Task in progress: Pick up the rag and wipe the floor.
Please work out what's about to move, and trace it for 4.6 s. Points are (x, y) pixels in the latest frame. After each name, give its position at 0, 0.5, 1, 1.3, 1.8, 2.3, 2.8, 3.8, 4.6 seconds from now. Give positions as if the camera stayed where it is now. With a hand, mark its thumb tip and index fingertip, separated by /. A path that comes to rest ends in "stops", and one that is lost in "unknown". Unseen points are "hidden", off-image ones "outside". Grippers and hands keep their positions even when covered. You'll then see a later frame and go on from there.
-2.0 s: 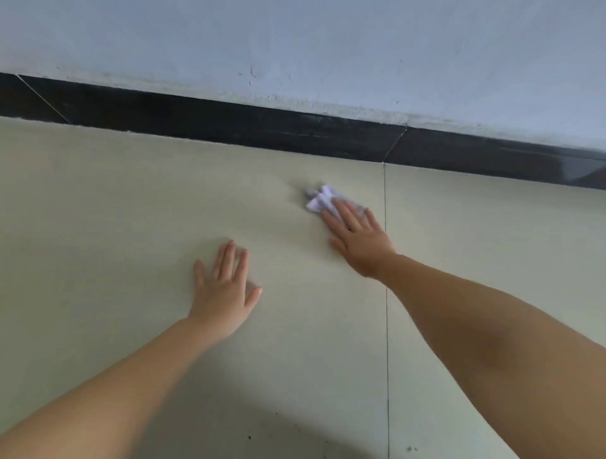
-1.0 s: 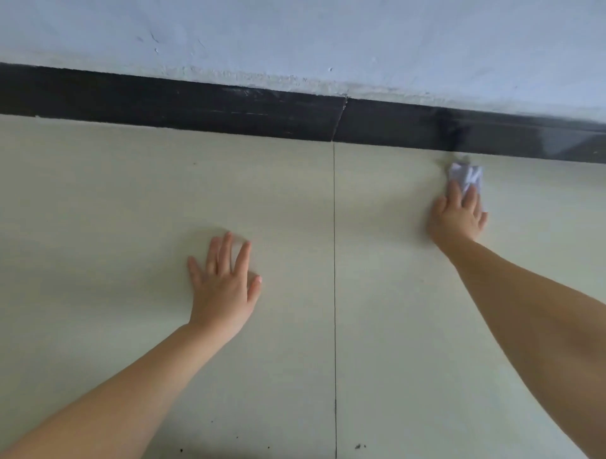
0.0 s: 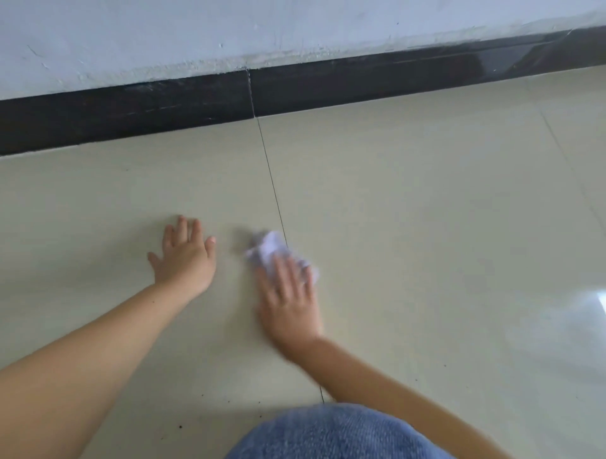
small pale lavender rag: (276, 256) (490, 228) (360, 266) (493, 229) (427, 190) (260, 171) (323, 146) (286, 180) (343, 247)
left hand: (208, 237)/(195, 221) (252, 237)/(244, 214) (276, 222)/(262, 202) (304, 232)/(286, 206) (296, 234)/(284, 208) (272, 235)/(232, 208) (293, 243)/(233, 200) (298, 237)/(239, 201) (285, 220)/(259, 198)
right hand: (266, 304)/(268, 267) (452, 235)/(471, 223) (368, 305)/(360, 277) (447, 240)/(467, 228) (418, 224)/(420, 193) (268, 192)/(256, 168) (309, 176)/(313, 150) (297, 207)/(285, 184) (365, 278)/(347, 259)

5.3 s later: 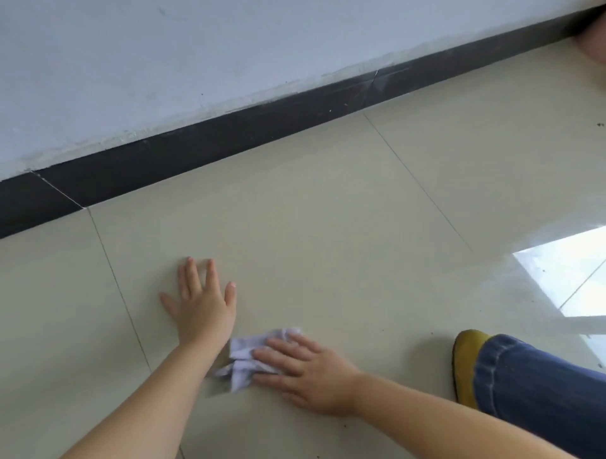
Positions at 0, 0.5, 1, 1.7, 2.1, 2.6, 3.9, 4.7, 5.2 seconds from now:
small pale lavender rag: (258, 357) (310, 309) (451, 256) (390, 200) (246, 219) (225, 201) (391, 186) (327, 297) (448, 200)
left hand: (227, 283)/(207, 261) (227, 283)/(206, 261) (232, 283)/(207, 263) (237, 275)/(207, 261) (238, 293)/(213, 277) (278, 270)/(259, 265) (302, 250)/(284, 231) (297, 244)/(284, 229) (303, 242)/(284, 231)
right hand: (287, 386)/(266, 368) (295, 369)/(301, 326) (427, 274)/(439, 255) (368, 221)/(377, 203) (280, 233)/(251, 223) (231, 234)/(216, 212) (381, 216)/(377, 197) (361, 333)/(339, 312) (424, 225)/(432, 213)

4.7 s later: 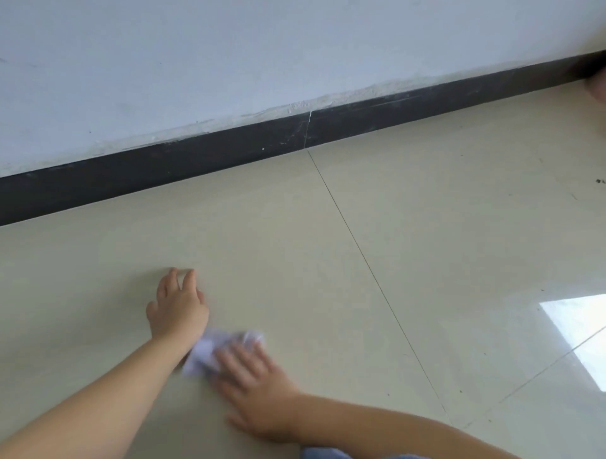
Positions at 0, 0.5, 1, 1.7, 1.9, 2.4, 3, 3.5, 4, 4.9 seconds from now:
small pale lavender rag: (218, 351) (382, 255) (367, 275) (407, 235) (486, 223) (416, 183) (359, 166) (273, 194) (370, 148) (280, 233)
left hand: (193, 289)/(190, 269) (202, 287)/(190, 272) (261, 289)/(251, 262) (319, 263)/(313, 233) (338, 274)/(324, 235) (338, 279)/(305, 233) (344, 271)/(311, 228) (335, 282)/(301, 239) (335, 282)/(303, 238) (252, 238)/(240, 215)
right hand: (240, 401)/(233, 369) (348, 281)/(367, 267) (374, 315)/(372, 286) (399, 254)/(398, 234) (463, 226)/(479, 216) (413, 199)/(409, 181) (368, 186)/(355, 172) (285, 214)/(266, 201) (354, 161)/(362, 142) (275, 259)/(269, 237)

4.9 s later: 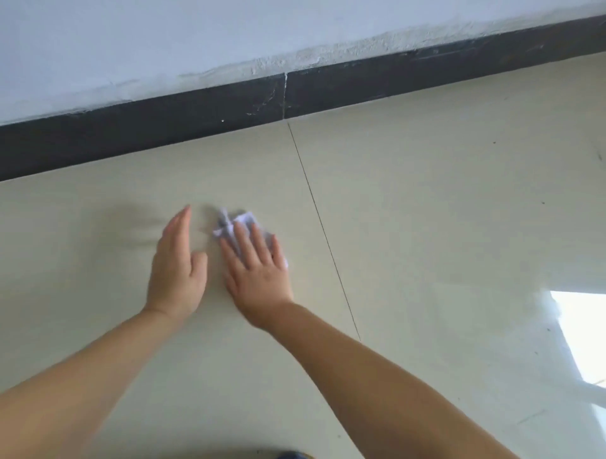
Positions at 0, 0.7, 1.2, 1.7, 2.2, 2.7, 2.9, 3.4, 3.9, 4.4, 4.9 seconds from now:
small pale lavender rag: (241, 234) (354, 226) (371, 288) (303, 314) (318, 326) (376, 269) (366, 268) (314, 235) (352, 193) (339, 147) (218, 214)
left hand: (197, 248)/(189, 211) (196, 250)/(179, 215) (196, 251)/(180, 216) (265, 254)/(248, 223) (296, 292)/(284, 257) (300, 279)/(289, 254) (303, 273)/(288, 247) (334, 287)/(284, 247) (332, 288)/(283, 248) (286, 336)/(274, 318) (281, 323)/(280, 313)
right hand: (230, 268)/(228, 236) (328, 249)/(344, 214) (365, 314)/(368, 279) (319, 352)/(303, 323) (334, 365)/(316, 332) (359, 307)/(358, 269) (384, 299)/(363, 273) (332, 261)/(310, 238) (361, 226)/(342, 191) (353, 179)/(325, 142) (254, 223)/(211, 218)

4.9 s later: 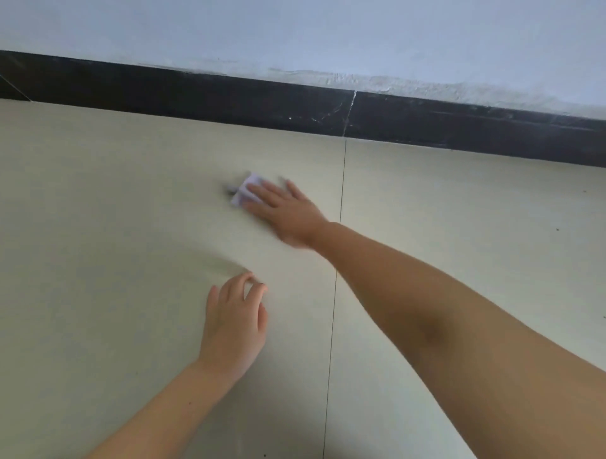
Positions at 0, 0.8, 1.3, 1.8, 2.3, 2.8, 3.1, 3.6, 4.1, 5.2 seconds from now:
small pale lavender rag: (250, 191) (458, 164) (382, 219) (327, 304) (439, 306) (542, 343) (560, 329) hidden hidden hidden
left hand: (258, 306)/(263, 302) (339, 267)/(314, 252) (311, 269)/(309, 239) (289, 289)/(285, 261) (307, 295)/(298, 267) (295, 306)/(292, 276) (295, 294)/(285, 278) unknown
right hand: (277, 212)/(242, 192) (465, 197)/(453, 159) (398, 255)/(375, 219) (347, 341)/(317, 307) (434, 362)/(421, 312) (548, 413)/(533, 340) outside/(547, 303) unknown

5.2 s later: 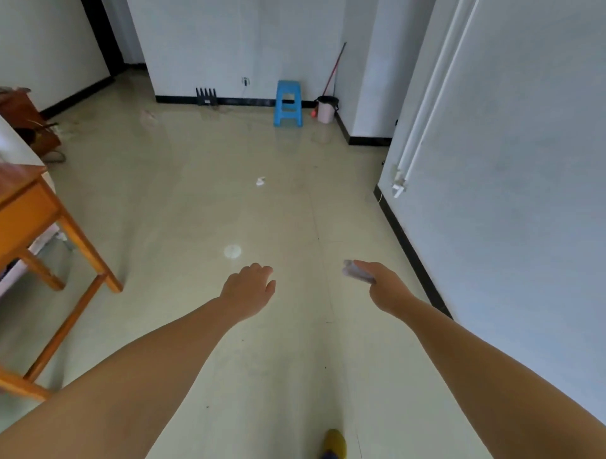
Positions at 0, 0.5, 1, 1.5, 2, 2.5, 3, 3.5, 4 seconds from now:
small pale lavender rag: (358, 271) (319, 172) (292, 124) (295, 98) (302, 82) (306, 72) (297, 65) (296, 70) (291, 86)
left hand: (272, 279)/(270, 270) (262, 174)/(259, 173) (252, 119)/(251, 120) (271, 93)/(269, 95) (279, 77)/(278, 79) (287, 67)/(286, 69) (280, 63)/(278, 65) (282, 68)/(280, 71) (285, 88)/(284, 91)
right hand: (378, 288)/(347, 267) (330, 177)/(313, 171) (304, 127)/(289, 122) (303, 100)/(292, 97) (308, 84)/(300, 81) (311, 73)/(305, 72) (301, 64)/(297, 63) (299, 69)/(296, 70) (294, 88)/(290, 87)

